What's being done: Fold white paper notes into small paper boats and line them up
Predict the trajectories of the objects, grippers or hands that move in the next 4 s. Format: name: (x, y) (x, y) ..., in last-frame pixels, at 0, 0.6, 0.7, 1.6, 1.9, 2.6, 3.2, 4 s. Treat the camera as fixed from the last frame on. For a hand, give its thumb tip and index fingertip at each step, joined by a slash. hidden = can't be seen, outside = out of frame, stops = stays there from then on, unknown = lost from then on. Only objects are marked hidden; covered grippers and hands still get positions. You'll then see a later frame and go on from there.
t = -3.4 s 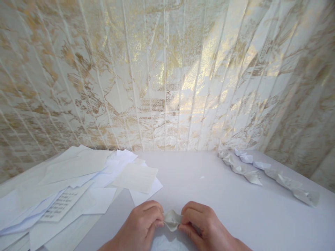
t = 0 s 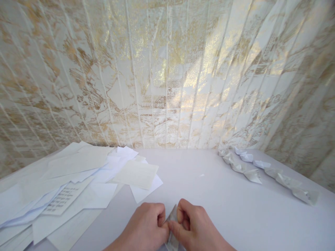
white paper boat: (173, 229) (171, 215) (169, 210) (175, 200) (222, 188) (279, 191) (281, 196) (281, 196)
left hand: (161, 226)/(158, 229) (166, 207)/(158, 217) (166, 203)/(156, 215) (162, 193)/(159, 214) (166, 198)/(158, 217) (170, 209)/(158, 220) (125, 186)/(138, 179) (125, 183)/(129, 188)
right hand: (177, 225)/(183, 225) (185, 223)/(180, 219) (181, 234)/(174, 221) (190, 209)/(183, 216) (239, 196)/(228, 196) (305, 196)/(279, 186) (199, 206)/(185, 213) (186, 216)/(177, 224)

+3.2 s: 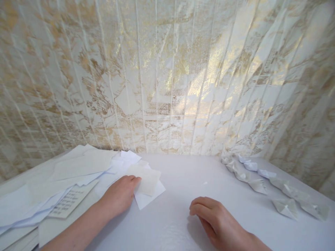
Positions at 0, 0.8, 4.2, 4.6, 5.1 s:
handwritten paper note: (142, 180) (142, 180) (175, 221) (176, 217) (171, 231)
left hand: (128, 191)/(141, 184) (129, 188)/(132, 194) (166, 232)/(168, 228) (169, 210)/(172, 204) (156, 221)/(164, 221)
right hand: (203, 215)/(189, 222) (190, 225)/(180, 234) (196, 225)/(181, 189) (185, 212)/(181, 202) (195, 248)/(189, 247)

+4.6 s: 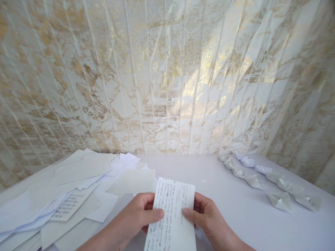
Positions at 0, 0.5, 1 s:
handwritten paper note: (172, 215) (168, 229) (169, 235)
left hand: (166, 209)/(170, 204) (154, 220)/(162, 220) outside
right hand: (182, 210)/(179, 201) (191, 244)/(185, 244) (189, 248)/outside

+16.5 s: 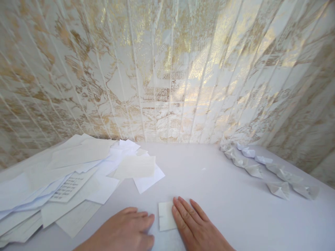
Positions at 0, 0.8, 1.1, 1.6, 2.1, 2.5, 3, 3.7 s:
handwritten paper note: (169, 215) (168, 216) (171, 221) (170, 223) (177, 221) (172, 217) (174, 220) (173, 213)
right hand: (178, 231)/(172, 211) (173, 247)/(170, 206) (179, 231)/(173, 202) (183, 224)/(173, 210) (190, 219)/(183, 228) (188, 220)/(184, 228) (179, 234)/(175, 235) (184, 218)/(186, 227)

